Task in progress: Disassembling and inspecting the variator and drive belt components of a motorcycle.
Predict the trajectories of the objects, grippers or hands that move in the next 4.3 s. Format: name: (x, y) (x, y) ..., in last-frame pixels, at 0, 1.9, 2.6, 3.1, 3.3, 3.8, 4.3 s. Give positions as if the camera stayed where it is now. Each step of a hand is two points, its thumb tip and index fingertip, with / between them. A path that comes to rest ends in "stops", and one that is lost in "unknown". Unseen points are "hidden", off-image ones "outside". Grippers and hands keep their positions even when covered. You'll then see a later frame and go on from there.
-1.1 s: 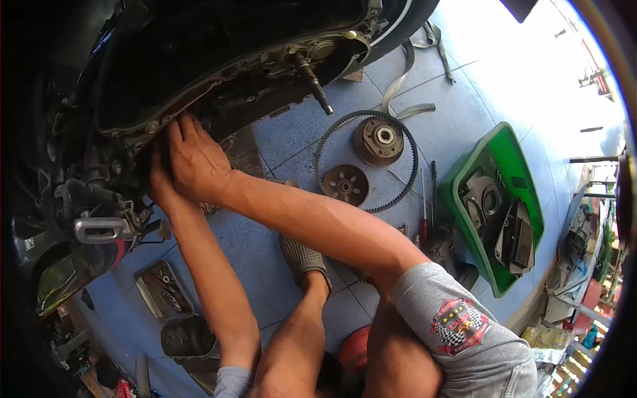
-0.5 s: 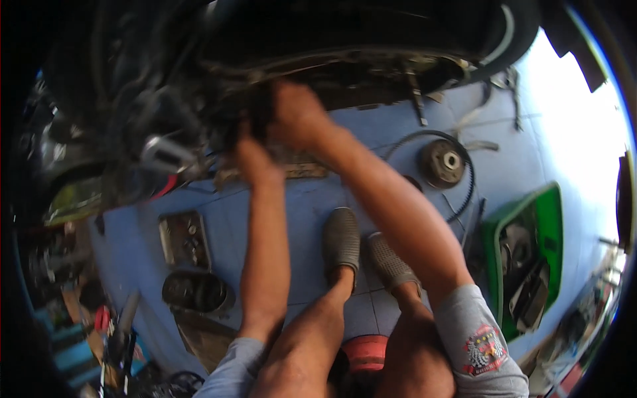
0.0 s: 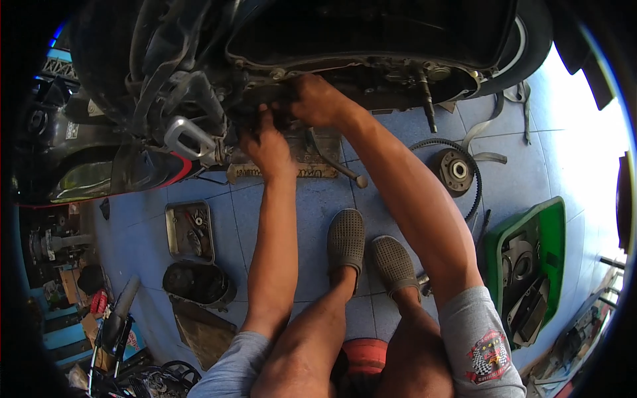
round variator pulley housing: (271, 107) (313, 215) (297, 218) (281, 220) (285, 217) (295, 226) (297, 222)
notched metal ramp plate: hidden (341, 212) (389, 180) (393, 183) (392, 188) (387, 197) (381, 198)
left hand: (264, 107)/(258, 101) (309, 191)/(337, 184) (303, 194)/(333, 190) (298, 208)/(322, 196) (292, 208)/(309, 200) (287, 219)/(290, 218) (280, 228)/(275, 225)
right hand: (280, 105)/(281, 97) (342, 239)/(357, 180) (423, 179)/(387, 157) (430, 175)/(387, 170) (429, 178)/(387, 173) (421, 185)/(385, 181) (412, 186)/(376, 186)

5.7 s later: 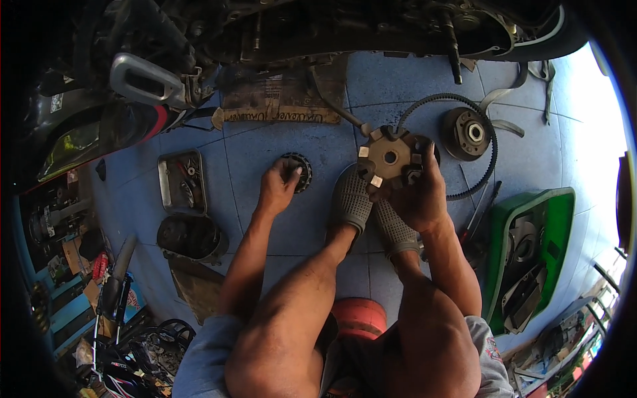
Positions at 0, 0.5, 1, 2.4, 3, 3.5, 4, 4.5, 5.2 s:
notched metal ramp plate: (390, 158) (383, 158) (382, 158) (378, 156) (363, 162) (350, 177) (336, 175) (324, 179) (331, 190)
small black slide piece: hidden hidden hidden hidden hidden hidden (366, 174) (380, 186) (391, 188)
left hand: (298, 170)/(296, 166) (299, 182)/(305, 166) (308, 190)/(308, 162) (298, 170)/(295, 162) (310, 173)/(305, 162) (339, 175)/(336, 160) (320, 172)/(316, 163) (302, 178)/(298, 162) (309, 192)/(301, 170)
right hand: (434, 142)/(392, 134) (426, 142)/(381, 136) (425, 143)/(379, 136) (415, 142)/(383, 140) (399, 145)/(368, 147) (379, 162)/(363, 171) (371, 184)/(374, 178) (373, 204)/(376, 166) (396, 195)/(374, 173)

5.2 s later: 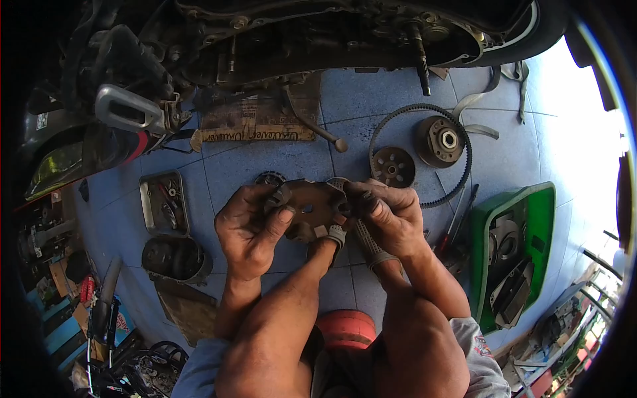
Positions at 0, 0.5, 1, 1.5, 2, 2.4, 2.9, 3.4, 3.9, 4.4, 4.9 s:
notched metal ramp plate: (307, 208) (307, 212) (296, 200) (299, 187) (315, 166) (315, 169) hidden hidden hidden (310, 167) (310, 167)
small black slide piece: (364, 202) (368, 195) (358, 186) (356, 185) (373, 180) (377, 182) (359, 186) (360, 182) (367, 179) (374, 174) (345, 175)
left hand: (286, 211)/(277, 190) (286, 211)/(279, 189) (274, 197)/(267, 173) (275, 178)/(274, 162) (306, 157)/(303, 155) (301, 161)/(299, 160) (358, 194)/(353, 174) (345, 183)/(348, 176) (338, 182)/(344, 175) (274, 149)/(272, 152) (262, 166)/(257, 164)
right hand: (369, 209)/(347, 189) (382, 187)/(349, 199) (378, 174)/(348, 185) (373, 180)/(350, 172) (387, 190)/(373, 164) (391, 189)/(376, 162) (362, 206)/(370, 175) (383, 186)/(367, 169) (389, 180)/(366, 167) (381, 170)/(361, 166) (357, 167)/(343, 173)

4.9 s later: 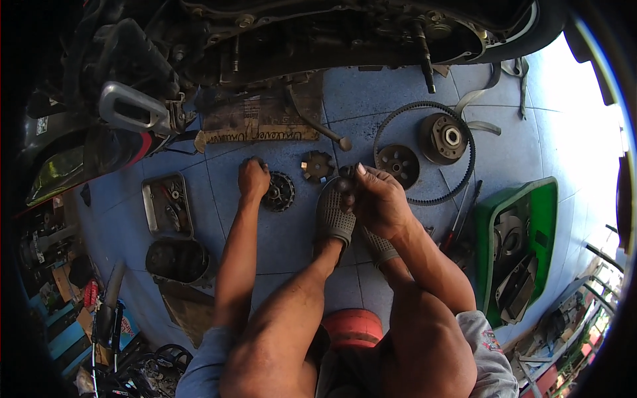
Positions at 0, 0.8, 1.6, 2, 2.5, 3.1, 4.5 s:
dark variator roller weight: hidden hidden hidden (318, 181) (317, 189) (315, 192) (346, 177)
left hand: (266, 166)/(260, 164) (313, 182)/(321, 171) (312, 199)/(313, 192) (308, 191)/(301, 178) (310, 196)/(308, 186) (311, 207)/(301, 183) (308, 165)/(304, 153)
right hand: (363, 165)/(350, 171) (330, 164)/(333, 166) (329, 177)/(330, 173) (330, 187)/(318, 167) (328, 200)/(324, 180) (329, 203)/(326, 187) (349, 175)/(347, 171)

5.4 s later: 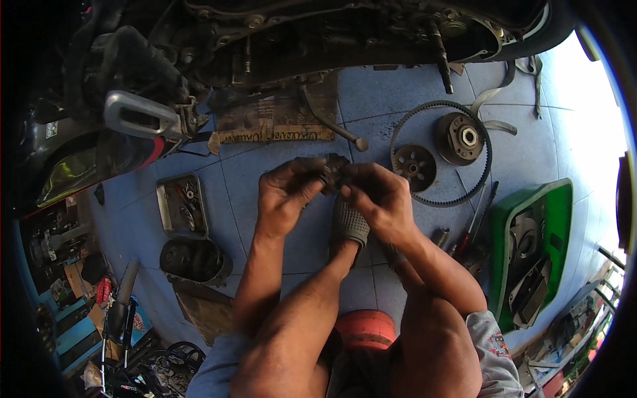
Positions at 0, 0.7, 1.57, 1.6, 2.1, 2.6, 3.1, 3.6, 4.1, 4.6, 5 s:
dark variator roller weight: (339, 182) (345, 190) (334, 188) (334, 188) (325, 178) hidden hidden hidden hidden hidden hidden
left hand: (322, 181)/(324, 160) (338, 201)/(337, 179) (323, 195)/(314, 165) (322, 194)/(313, 164) (313, 186)/(311, 159) (300, 168)/(300, 161) (342, 176)/(339, 163) (338, 172)/(342, 164) (306, 157)/(312, 158) (337, 184)/(332, 175) (299, 195)/(294, 184)
right hand: (350, 190)/(350, 175) (355, 197)/(348, 181) (349, 192)/(347, 182) (349, 192)/(347, 181) (346, 194)/(345, 175) (360, 180)/(360, 171) (360, 194)/(364, 186) (386, 205)/(389, 197) (384, 207)/(385, 199) (374, 215)/(376, 205) (375, 213)/(377, 203)

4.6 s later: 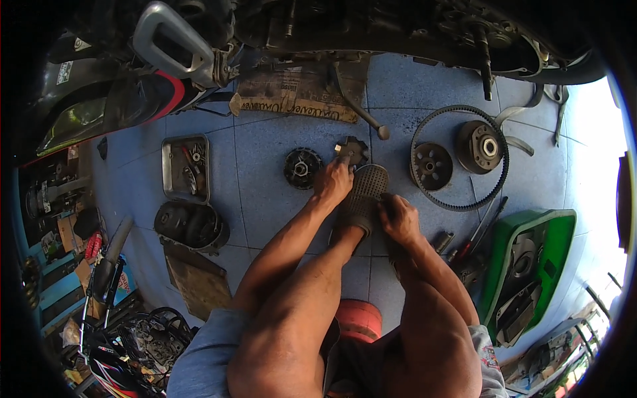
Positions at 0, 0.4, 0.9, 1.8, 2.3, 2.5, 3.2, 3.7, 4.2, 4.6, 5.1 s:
round variator pulley housing: (303, 168) (303, 168) (303, 168) (303, 168) (303, 168) (303, 168) (303, 168) (303, 168) (303, 168) (303, 168) (317, 169)
dark variator roller weight: hidden hidden hidden (346, 185) (351, 189) (353, 196) (354, 194) (359, 194) (378, 176) (380, 184) (370, 186)
left hand: (354, 169)/(350, 159) (314, 173)/(310, 161) (315, 173)/(313, 159) (341, 195)/(346, 172) (341, 198)/(341, 177) (341, 199)/(341, 182) (341, 201)/(340, 184) (349, 203)/(347, 185) (302, 164)/(298, 160) (289, 171)/(277, 173) (304, 178)/(298, 180)
right hand: (386, 206)/(389, 197) (388, 204)/(391, 195) (387, 203)/(389, 195) (356, 195)/(350, 173) (360, 200)/(350, 175) (354, 208)/(355, 170) (354, 207)/(360, 182) (358, 207)/(367, 172) (376, 188)/(382, 161) (380, 189)/(375, 176) (370, 189)/(365, 182)

